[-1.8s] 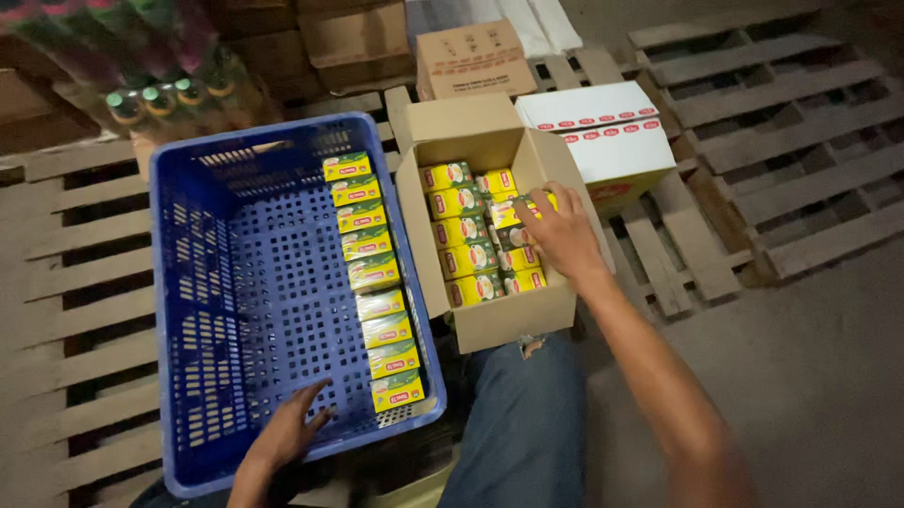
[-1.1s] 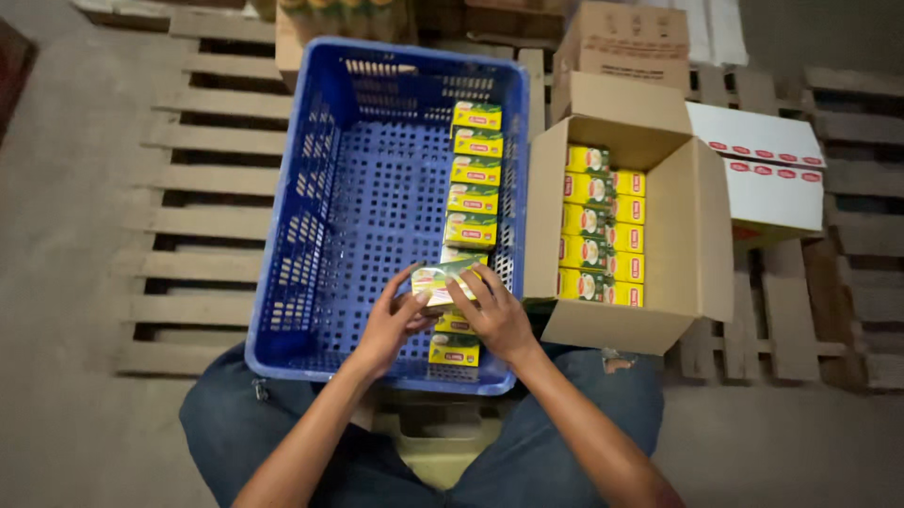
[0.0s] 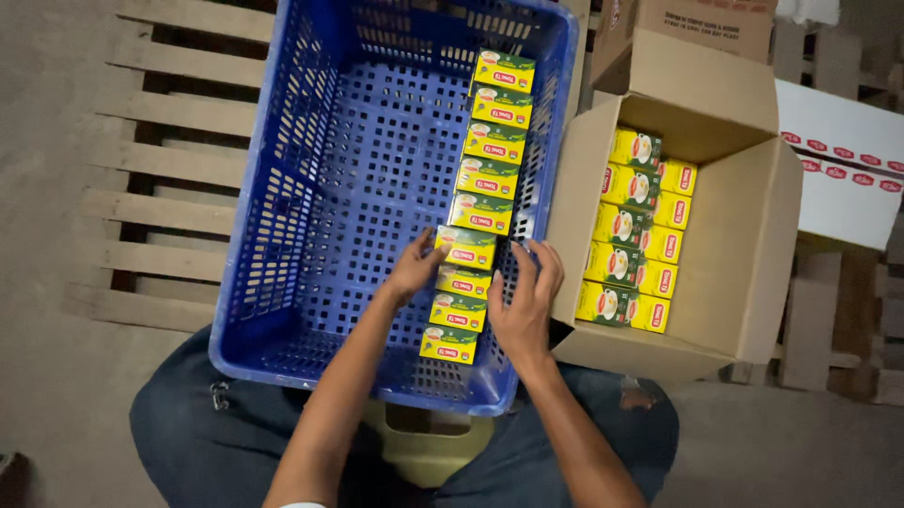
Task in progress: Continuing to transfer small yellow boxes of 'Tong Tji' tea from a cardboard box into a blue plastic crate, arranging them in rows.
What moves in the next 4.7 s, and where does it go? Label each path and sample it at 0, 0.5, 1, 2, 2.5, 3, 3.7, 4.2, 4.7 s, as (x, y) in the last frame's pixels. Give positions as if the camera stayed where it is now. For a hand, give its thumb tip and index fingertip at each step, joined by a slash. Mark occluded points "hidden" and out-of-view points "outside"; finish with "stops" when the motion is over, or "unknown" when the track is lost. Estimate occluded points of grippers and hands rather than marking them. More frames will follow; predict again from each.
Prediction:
yellow and green tea box: (630, 186) (630, 186) (630, 186) (630, 186) (630, 186) (630, 186) (629, 183) (635, 181) (679, 183)
left hand: (459, 252)/(439, 231) (480, 284)/(470, 216) (457, 259)/(481, 224) (464, 267)/(481, 226) (462, 293)/(489, 231) (426, 349)/(419, 303) (424, 351)/(421, 312) (426, 357)/(424, 318) (431, 351)/(429, 314)
right hand: (502, 280)/(514, 255) (509, 277)/(520, 249) (503, 276)/(517, 250) (493, 285)/(501, 260) (478, 299)/(472, 278) (627, 275)/(649, 249) (619, 191)/(641, 197) (627, 181)/(656, 184) (701, 187)/(686, 188)

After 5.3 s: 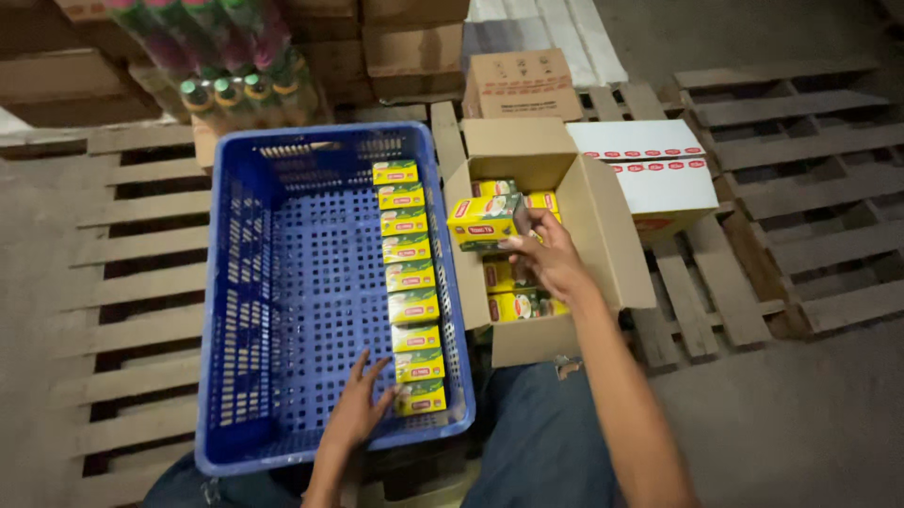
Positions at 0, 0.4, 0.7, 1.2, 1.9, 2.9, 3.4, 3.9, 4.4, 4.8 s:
yellow and green tea box: (487, 222) (415, 296) (384, 343) (387, 359) (414, 336) (424, 329) (416, 338) stops
left hand: (397, 395)/(392, 364) (369, 366)/(366, 349) (372, 365)/(353, 339) (377, 366)/(357, 356) (416, 330)/(404, 329) (411, 357)/(414, 311) (420, 365)/(414, 308) (419, 369)/(410, 305) (427, 373)/(385, 297) (399, 392)/(373, 342)
right hand: (510, 246)/(520, 227) (437, 316)/(445, 288) (406, 358)/(410, 336) (438, 315)/(432, 294) (440, 316)/(433, 297) (432, 327)/(425, 311) (423, 338)/(420, 322) (419, 347)/(411, 333) (441, 328)/(433, 305) (527, 247)/(521, 218)

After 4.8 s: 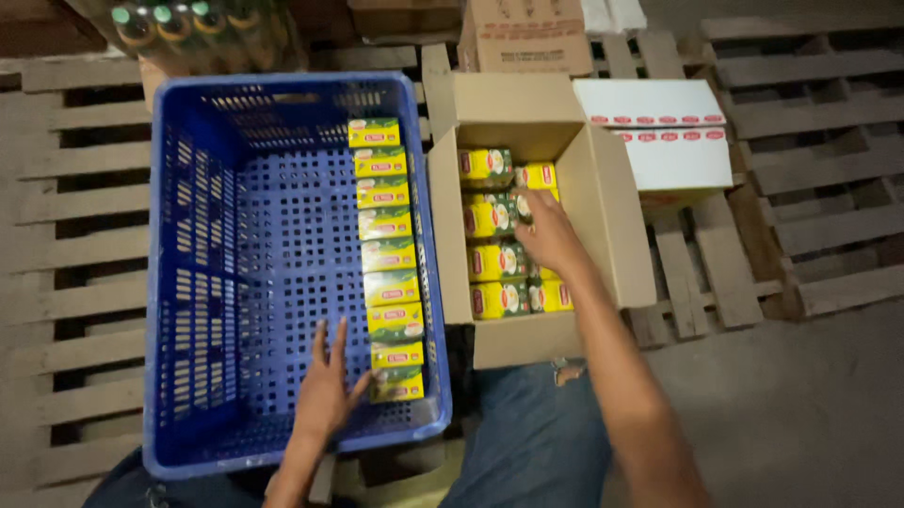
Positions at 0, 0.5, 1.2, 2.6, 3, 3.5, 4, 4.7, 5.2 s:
yellow and green tea box: (490, 216) (490, 220) (522, 202) (359, 376) (381, 356) (394, 357) (399, 355) stops
left hand: (374, 382)/(346, 329) (372, 377)/(342, 331) (355, 377)/(357, 352) (354, 386)/(338, 374) (377, 366)/(360, 365) (389, 359)/(383, 358) (422, 370)/(371, 326) (400, 348)/(412, 309) (397, 357)/(410, 323)
right hand: (520, 231)/(514, 197) (505, 255)/(494, 211) (531, 231)/(562, 202) (403, 333)/(406, 304) (405, 330)/(411, 301) (404, 332)/(408, 304) (402, 338)/(405, 306) (398, 346)/(399, 314) (385, 355)/(381, 327)

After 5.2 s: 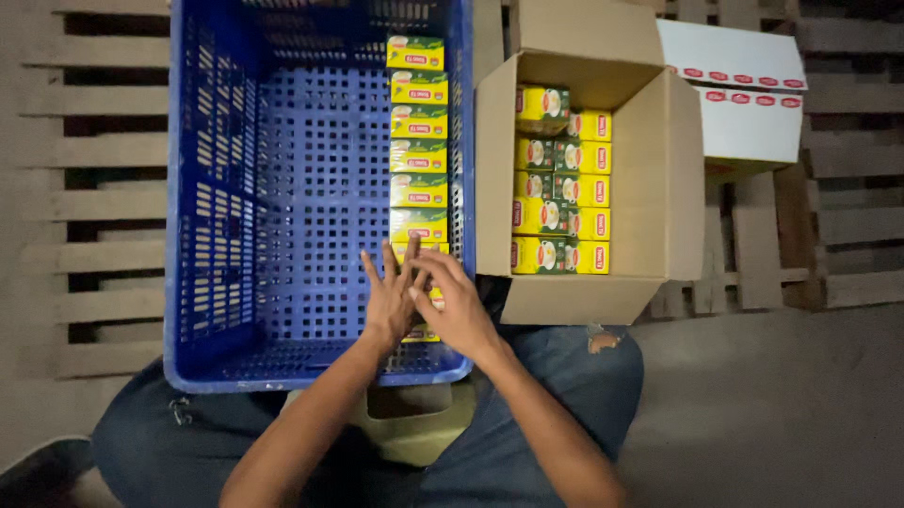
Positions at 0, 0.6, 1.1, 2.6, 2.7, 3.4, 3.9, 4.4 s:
yellow and green tea box: (540, 216) (540, 216) (541, 216) (601, 160) (581, 173) (394, 300) (397, 308) (362, 329)
left hand: (418, 300)/(434, 267) (430, 304)/(435, 259) (408, 340)/(393, 302) (410, 335)/(404, 308) (406, 333)/(400, 306) (377, 312)/(359, 282) (389, 315)/(372, 286) (355, 323)/(335, 309)
right hand: (414, 298)/(412, 267) (430, 324)/(415, 294) (561, 216)/(559, 188) (599, 200)/(636, 174) (592, 209)/(623, 182) (408, 319)/(417, 272) (428, 294)/(430, 261) (428, 287)/(435, 256)

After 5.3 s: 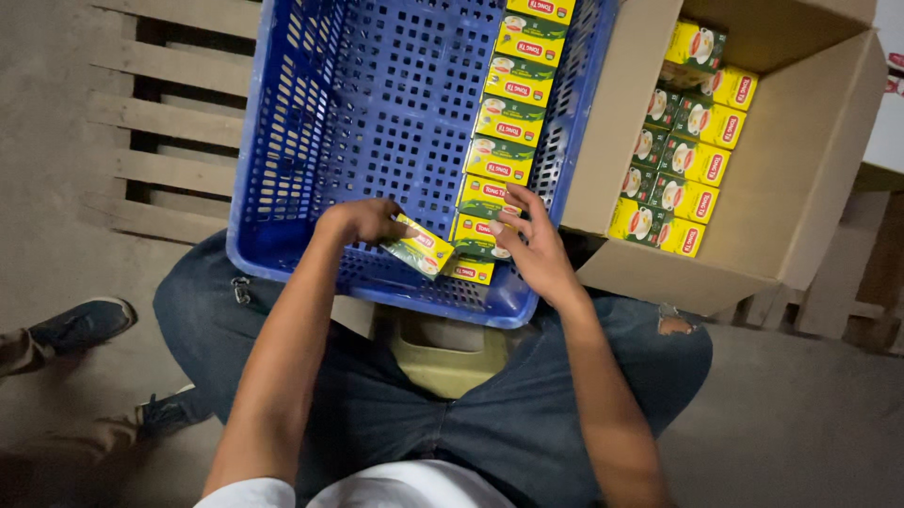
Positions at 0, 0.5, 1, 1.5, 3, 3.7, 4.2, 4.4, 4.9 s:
yellow and green tea box: (420, 247) (421, 252) (428, 255) (439, 253) (472, 270) stops
left hand: (417, 233)/(405, 235) (417, 244)/(408, 230) (429, 250)/(417, 241) (437, 246)/(421, 235) (480, 221)/(460, 202) (521, 96)/(508, 122) (504, 78)/(515, 113) (507, 92)/(483, 79) (472, 216)/(450, 181)
right hand: (493, 234)/(510, 194) (489, 250)/(496, 205) (496, 256)/(485, 241) (499, 235)/(484, 219) (484, 233)/(497, 201) (484, 234)/(495, 187) (485, 244)/(493, 203) (481, 228)/(480, 192) (663, 189)/(665, 162)

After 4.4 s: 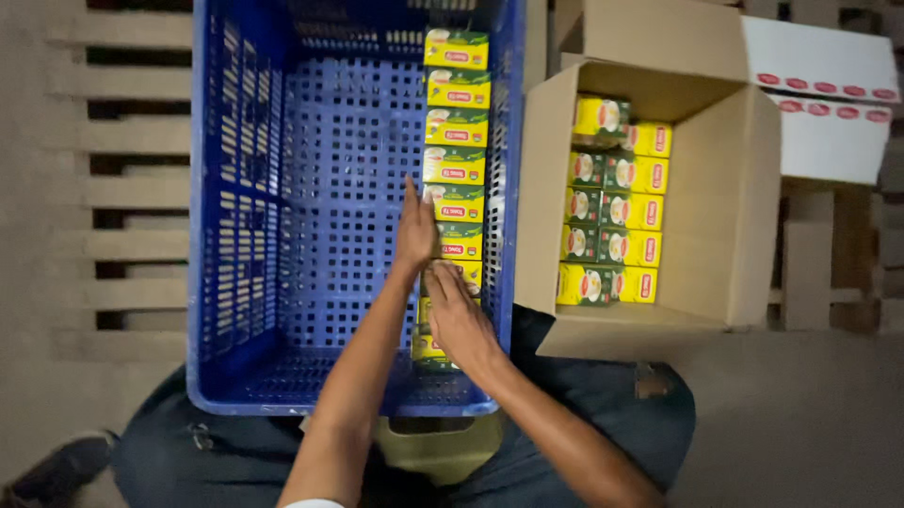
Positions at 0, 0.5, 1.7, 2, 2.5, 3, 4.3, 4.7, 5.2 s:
yellow and green tea box: (585, 285) (585, 285) (581, 260) (585, 259) (626, 233) (454, 271) (408, 359) (415, 358) (444, 362)
left hand: (432, 189)/(411, 175) (421, 309)/(398, 272) (409, 372)/(396, 341) (411, 370)/(395, 340) (411, 370)/(398, 339) (388, 332)/(383, 299) (404, 359)/(396, 337) (415, 364)/(406, 343) (449, 364)/(420, 337)
right hand: (437, 313)/(429, 279) (588, 266)/(584, 239) (575, 293)/(572, 231) (573, 292)/(586, 249) (624, 268)/(655, 207) (470, 303)/(500, 237) (451, 297)/(459, 263) stops

